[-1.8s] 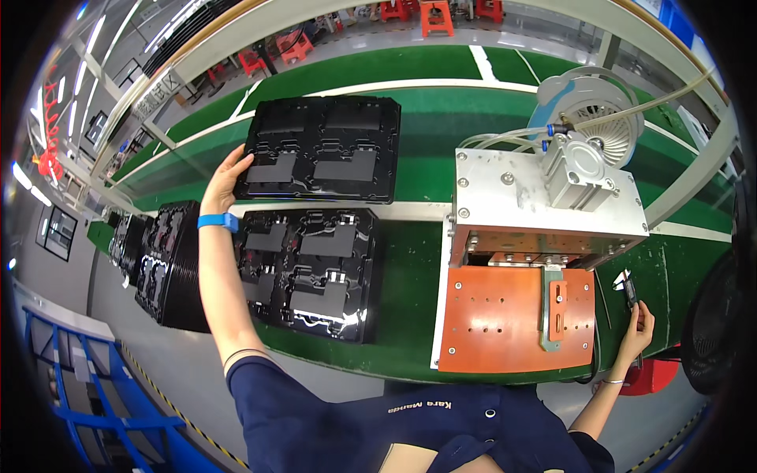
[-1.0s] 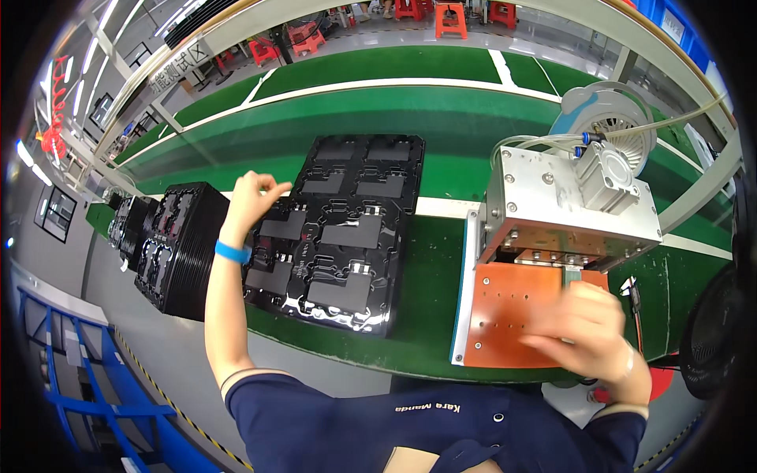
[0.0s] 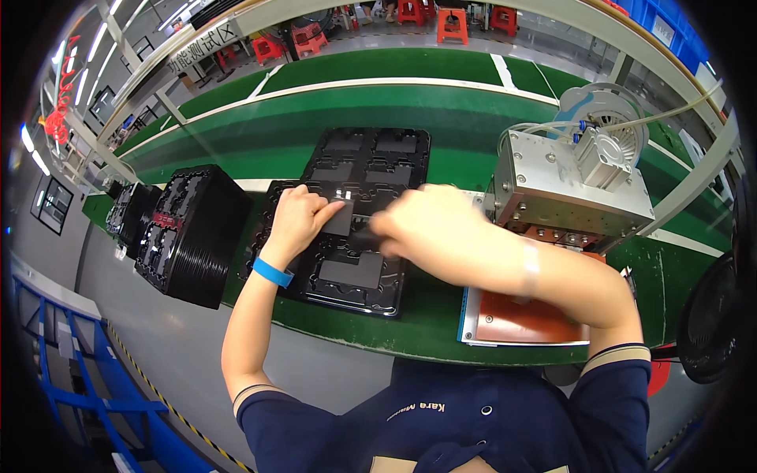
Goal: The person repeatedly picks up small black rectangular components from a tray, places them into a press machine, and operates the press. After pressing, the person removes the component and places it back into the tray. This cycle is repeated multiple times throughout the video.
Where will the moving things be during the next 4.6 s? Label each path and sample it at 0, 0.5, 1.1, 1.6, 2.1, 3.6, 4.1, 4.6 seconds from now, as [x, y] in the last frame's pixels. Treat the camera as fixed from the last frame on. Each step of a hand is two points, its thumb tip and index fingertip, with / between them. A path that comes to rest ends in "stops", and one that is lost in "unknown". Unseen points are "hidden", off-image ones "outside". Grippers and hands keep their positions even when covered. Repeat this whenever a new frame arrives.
black L-shaped battery cell: [369, 238] [516, 296] [523, 311] [526, 310] [525, 305] [528, 288] stops
left hand: [339, 205]/[319, 217] [447, 281]/[441, 275] [492, 331]/[517, 313] [495, 335]/[519, 314] [493, 328]/[523, 308] [504, 304]/[531, 289] stops
right hand: [390, 251]/[399, 237] [527, 293]/[527, 274] [544, 301]/[541, 283] [545, 298]/[547, 278] [563, 297]/[567, 282] [538, 339]/[545, 302] unknown

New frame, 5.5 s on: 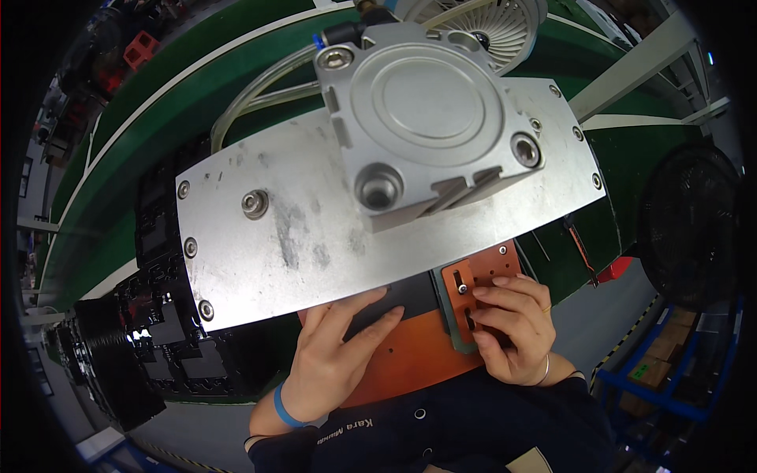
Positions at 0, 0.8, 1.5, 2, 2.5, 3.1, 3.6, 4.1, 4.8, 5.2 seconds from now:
digital caliper: [571, 226] [571, 226] [571, 226] [571, 226] [571, 226] [560, 213] [576, 246] [488, 293] [478, 297] [480, 305]
black L-shaped battery cell: [403, 298] [403, 297] [403, 291] [406, 298] [400, 392] [362, 321] [368, 345] stops
left hand: [381, 331]/[398, 313] [381, 331]/[399, 312] [380, 330]/[399, 311] [372, 343]/[398, 325] [363, 382]/[373, 317] [363, 321]/[357, 289] [374, 321]/[378, 311] [376, 327]/[379, 320] [372, 325]/[375, 319] [370, 322]/[374, 314]
right hand: [455, 344]/[463, 313] [431, 349]/[428, 310] [430, 347]/[427, 308] [455, 324]/[460, 274] [436, 385]/[427, 377] [567, 237]/[573, 225] [576, 282]/[598, 233] [495, 309]/[515, 269] [487, 309]/[507, 271] [488, 317]/[507, 279]

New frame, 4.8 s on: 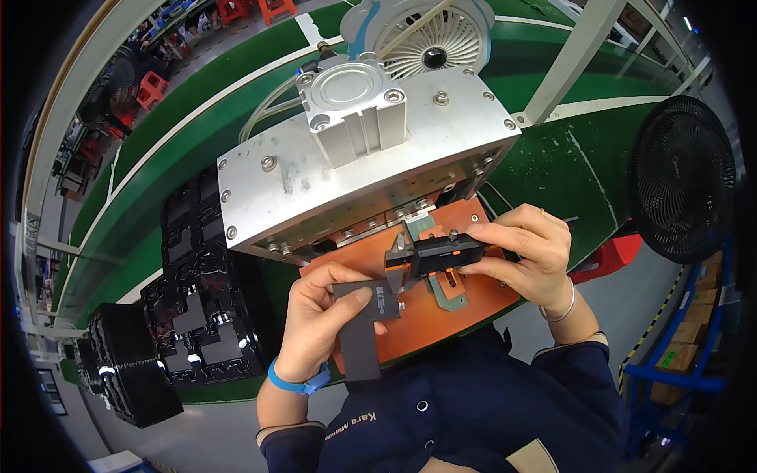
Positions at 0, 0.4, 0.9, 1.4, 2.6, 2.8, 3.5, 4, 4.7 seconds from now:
digital caliper: [447, 253] [451, 261] [446, 261] [450, 266] [556, 190] [552, 190] [544, 196] stops
black L-shaped battery cell: [362, 317] [361, 315] [361, 315] [359, 322] [162, 306] stops
black L-shaped battery cell: [189, 316] [189, 316] [189, 316] [189, 316] [191, 312] [190, 315] [392, 304] stops
left hand: [363, 291]/[367, 287] [361, 289]/[365, 283] [361, 289]/[364, 283] [355, 300]/[358, 291] [196, 320]/[178, 303] [208, 329]/[186, 318] [392, 333]/[373, 304] [382, 344]/[392, 321] [377, 347]/[394, 321]
right hand: [464, 271]/[468, 227] [467, 278]/[470, 234] [463, 278]/[466, 234] [473, 278]/[478, 234] [558, 204]/[564, 189] [559, 201]/[566, 184] [429, 292]/[427, 284] [419, 291]/[400, 272] [430, 280]/[423, 266]

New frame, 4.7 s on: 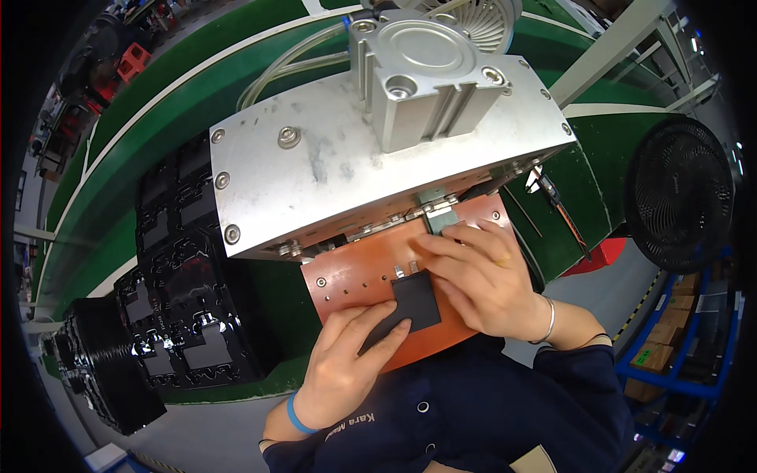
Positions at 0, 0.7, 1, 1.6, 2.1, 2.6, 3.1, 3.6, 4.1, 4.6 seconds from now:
digital caliper: [551, 194] [551, 194] [551, 194] [551, 194] [551, 194] [551, 194] [551, 194] [556, 194] [571, 191] [479, 243]
black L-shaped battery cell: [410, 305] [404, 259] [405, 265] [402, 271] [403, 267] [403, 254] [428, 301] [361, 309] [369, 305] [381, 319]
left hand: [383, 349]/[404, 321] [380, 302]/[398, 275] [387, 302]/[400, 277] [387, 304]/[401, 277] [388, 303]/[401, 276] [380, 302]/[401, 269] [396, 340]/[396, 296] [361, 314]/[352, 273] [365, 286]/[363, 257] [377, 301]/[379, 274]
right hand: [445, 278]/[440, 264] [446, 293]/[441, 272] [444, 302]/[436, 274] [439, 317]/[427, 277] [437, 315]/[427, 275] [446, 299]/[440, 257] [444, 312]/[436, 291] [551, 206]/[558, 180] [578, 218]/[586, 198] [495, 268]/[510, 219]

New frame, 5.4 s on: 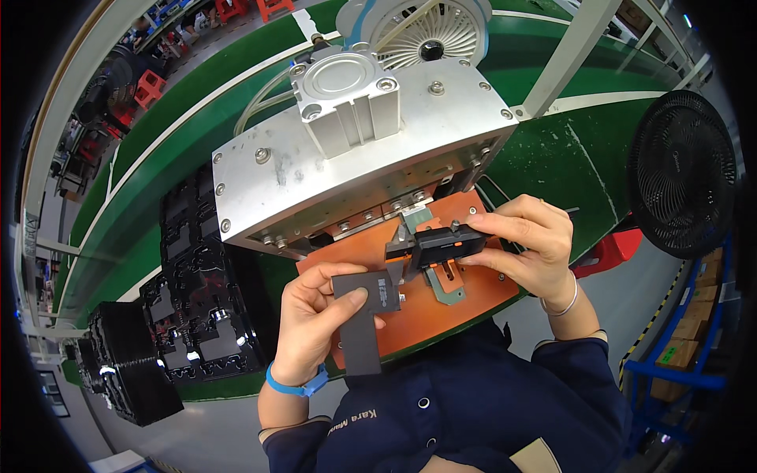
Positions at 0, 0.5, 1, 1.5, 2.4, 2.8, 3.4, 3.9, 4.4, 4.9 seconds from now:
digital caliper: [450, 247] [447, 252] [446, 254] [450, 255] [564, 183] [559, 184] [545, 190] stops
black L-shaped battery cell: [362, 310] [361, 309] [360, 309] [363, 308] [200, 279] stops
black L-shaped battery cell: [220, 342] [220, 342] [220, 342] [220, 342] [220, 342] [220, 342] [288, 331] [397, 307] stops
left hand: [359, 291]/[363, 268] [358, 291]/[362, 268] [357, 291]/[361, 268] [361, 290]/[364, 267] [222, 284]/[209, 269] [203, 322]/[198, 331] [317, 331]/[271, 347] [392, 341]/[387, 312] [383, 346]/[397, 324] [382, 347]/[395, 323]

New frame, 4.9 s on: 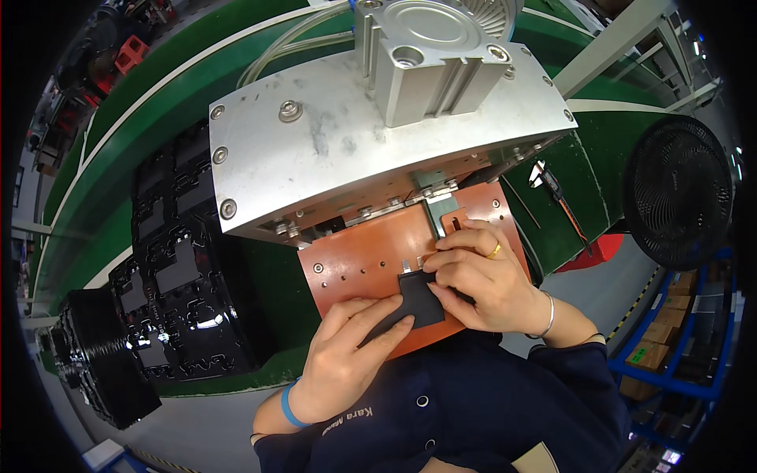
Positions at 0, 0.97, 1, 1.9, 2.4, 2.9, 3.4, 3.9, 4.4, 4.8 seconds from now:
black L-shaped battery cell: [413, 303] [413, 281] [414, 281] [406, 249] [406, 244] [403, 248] [404, 246] [404, 242] [421, 281] [395, 340]
left hand: [387, 344]/[406, 319] [376, 333]/[401, 298] [376, 333]/[401, 299] [369, 302]/[398, 263] [365, 300]/[396, 261] [373, 298]/[402, 265] [371, 298]/[396, 263] [367, 298]/[398, 258] [388, 327]/[396, 295] [372, 358]/[378, 305]
right hand: [438, 288]/[437, 279] [444, 269]/[439, 249] [443, 269]/[437, 249] [450, 300]/[442, 265] [448, 309]/[439, 271] [440, 317]/[429, 272] [438, 317]/[428, 271] [441, 313]/[433, 267] [434, 295]/[425, 268] [465, 312]/[460, 299]

